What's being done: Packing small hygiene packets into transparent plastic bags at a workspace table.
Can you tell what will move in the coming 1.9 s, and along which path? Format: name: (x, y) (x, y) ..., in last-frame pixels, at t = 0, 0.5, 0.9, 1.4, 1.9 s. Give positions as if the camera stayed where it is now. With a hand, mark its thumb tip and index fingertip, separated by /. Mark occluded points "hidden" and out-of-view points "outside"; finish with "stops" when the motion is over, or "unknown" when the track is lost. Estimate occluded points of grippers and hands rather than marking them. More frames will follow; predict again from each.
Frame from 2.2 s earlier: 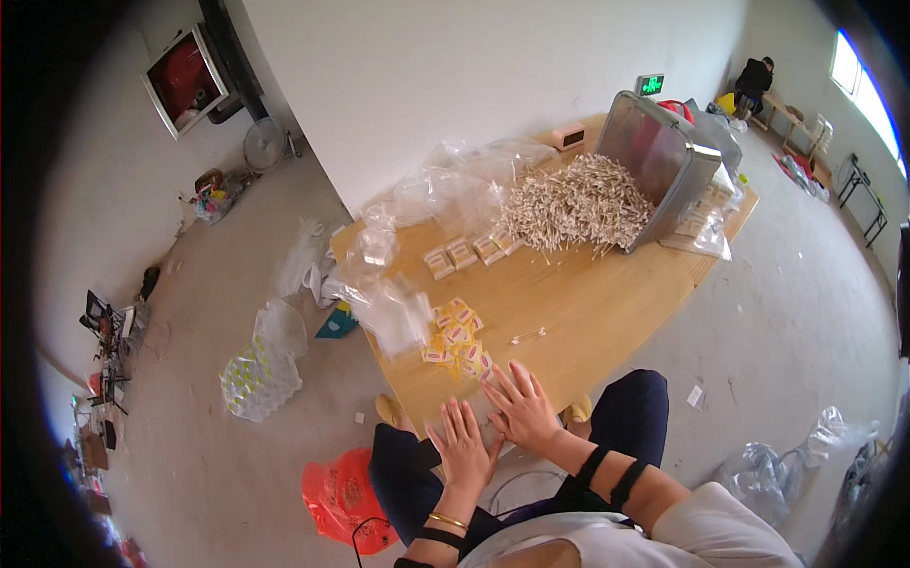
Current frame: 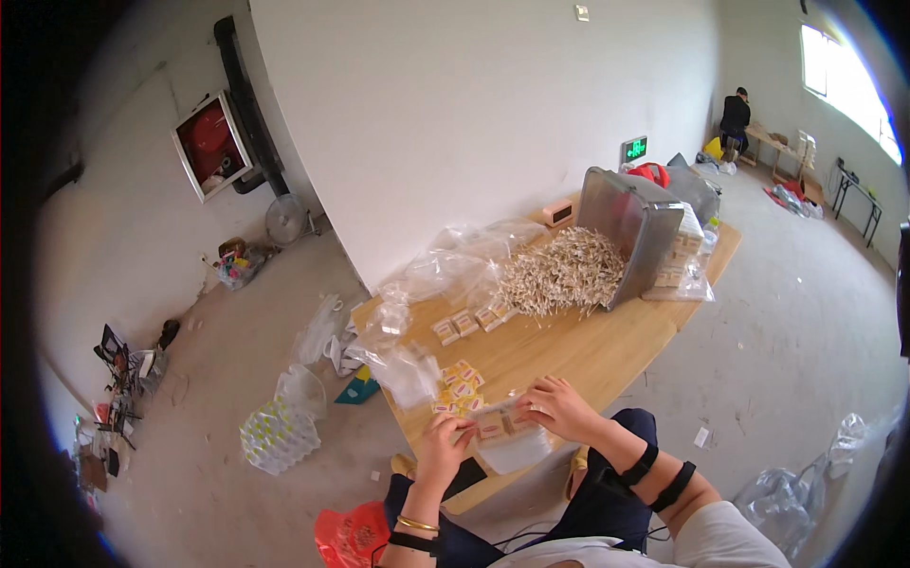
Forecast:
left hand: (477, 430)/(472, 424) (470, 420)/(465, 417) (468, 419)/(463, 417) (490, 415)/(483, 411) (491, 415)/(486, 413)
right hand: (527, 416)/(523, 408) (502, 412)/(500, 405) (499, 410)/(501, 405) (506, 406)/(509, 402) (508, 410)/(508, 404)

